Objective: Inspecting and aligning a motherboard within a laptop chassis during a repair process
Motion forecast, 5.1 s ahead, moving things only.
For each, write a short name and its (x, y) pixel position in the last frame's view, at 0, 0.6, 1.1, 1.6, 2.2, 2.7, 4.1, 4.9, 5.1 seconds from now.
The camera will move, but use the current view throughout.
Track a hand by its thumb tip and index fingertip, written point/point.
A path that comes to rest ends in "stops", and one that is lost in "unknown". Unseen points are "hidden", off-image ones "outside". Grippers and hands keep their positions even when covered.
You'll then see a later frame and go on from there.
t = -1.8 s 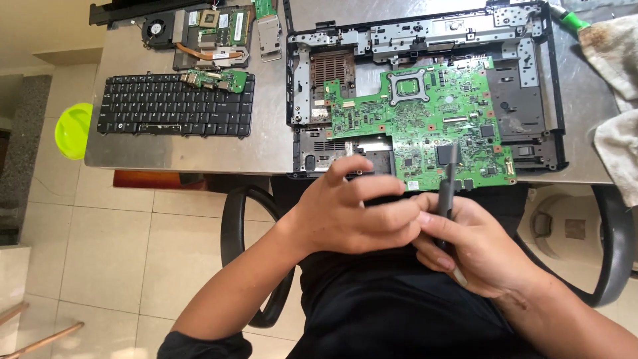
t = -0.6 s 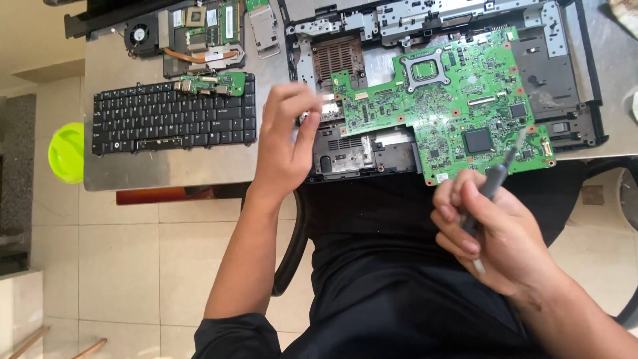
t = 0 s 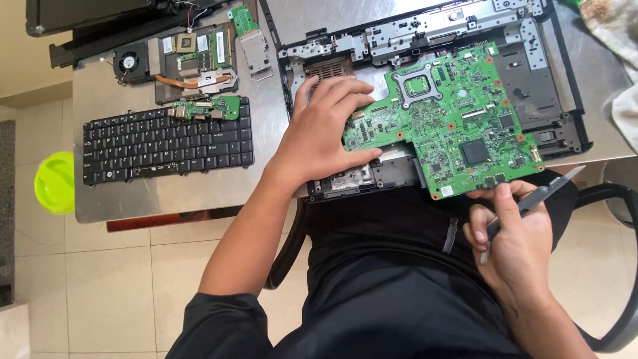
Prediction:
green laptop motherboard: (447, 122) (489, 123) (460, 134) (413, 52) (366, 30) (383, 104) (424, 119) (416, 119) (417, 119)
dark gray slim hand tool: (529, 201) (592, 200) (587, 166) (605, 62) hidden hidden hidden hidden hidden
green-handled screwdriver: outside outside outside outside (578, 34) (579, 63) (485, 109) (483, 101) (484, 101)
left hand: (382, 155)/(374, 100) (409, 192)/(370, 121) (373, 188)/(390, 202) (378, 140)/(360, 176) (376, 137)/(377, 92) (409, 221)/(347, 168) (425, 240)/(374, 166) (420, 236)/(373, 169) (419, 235)/(373, 167)
right hand: (503, 183)/(507, 195) (541, 184)/(545, 192) (575, 155)/(565, 172) (615, 39)/(636, 40) unknown

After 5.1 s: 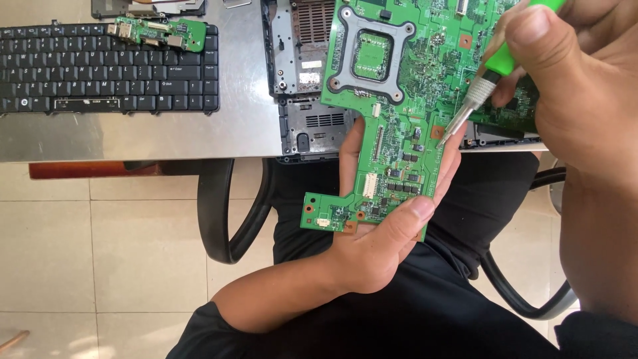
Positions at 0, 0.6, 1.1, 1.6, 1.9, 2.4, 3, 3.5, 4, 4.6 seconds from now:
green laptop motherboard: (439, 65) (442, 63) (437, 64) (439, 62) (442, 64) (442, 63) (439, 61) (440, 61) (440, 60) (449, 52)
green-handled screwdriver: (499, 63) (499, 66) (490, 67) (492, 66) (486, 81) (484, 87) (484, 82) (484, 85) (484, 87) (487, 95)
left hand: (421, 202)/(376, 119) (421, 201)/(372, 116) (419, 199)/(373, 116) (418, 198)/(372, 114) (420, 199)/(371, 114) (418, 197)/(371, 110) (416, 195)/(369, 109) (416, 195)/(370, 109) (414, 194)/(371, 109) (417, 192)/(374, 104)
right hand: (522, 16)/(495, 39) (524, 20)/(500, 42) (499, 15)/(503, 19) (499, 15)/(508, 29) (490, 28)/(517, 7) (491, 33)/outside (491, 39)/outside (490, 40)/outside (490, 39)/outside (490, 42)/outside

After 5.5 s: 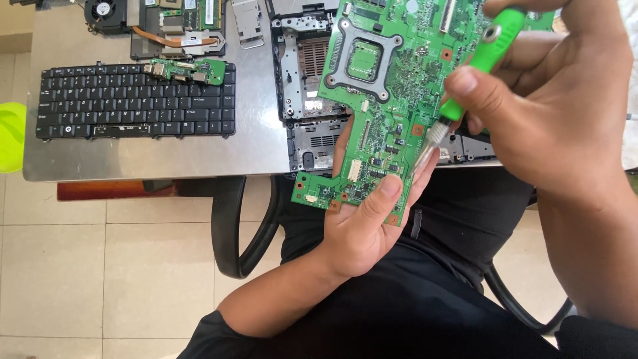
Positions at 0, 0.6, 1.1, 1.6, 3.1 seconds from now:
green laptop motherboard: (424, 72) (419, 73) (423, 69) (380, 44) (434, 3)
green-handled screwdriver: (454, 108) (446, 110) (451, 103) outside (572, 71)
left hand: (396, 181)/(369, 113) (392, 179)/(365, 112) (390, 179)/(366, 114) (312, 120)/(335, 91) (356, 105)/(352, 31)
right hand: (443, 71)/(506, 15) (436, 77)/(494, 18) (445, 71)/(510, 9) outside/(631, 48) (499, 50)/(476, 33)

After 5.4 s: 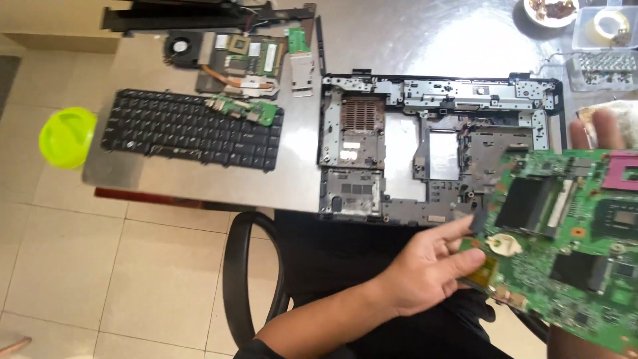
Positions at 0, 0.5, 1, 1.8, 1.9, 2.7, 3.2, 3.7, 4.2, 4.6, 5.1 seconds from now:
green laptop motherboard: (578, 234) (500, 142) (422, 174) (429, 163) (432, 162) (526, 147) (444, 162) (435, 154) (426, 149) stops
left hand: (477, 257)/(484, 220) (483, 243)/(494, 208) (433, 239)/(438, 229) (438, 236)/(419, 265) (441, 234)/(424, 263) (370, 180)/(334, 141) (378, 172)/(365, 101) (372, 160)/(360, 105) (366, 160)/(350, 93) (365, 161)/(354, 103) (364, 166)/(354, 119)

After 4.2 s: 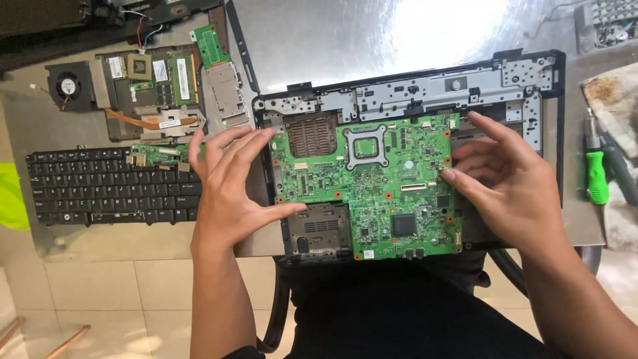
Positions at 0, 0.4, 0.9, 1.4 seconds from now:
left hand: (310, 209)/(273, 133) (309, 212)/(282, 143) (311, 211)/(289, 157) (306, 198)/(286, 156)
right hand: (447, 177)/(471, 114) (442, 177)/(452, 140) (435, 177)/(441, 149) (422, 197)/(432, 150)

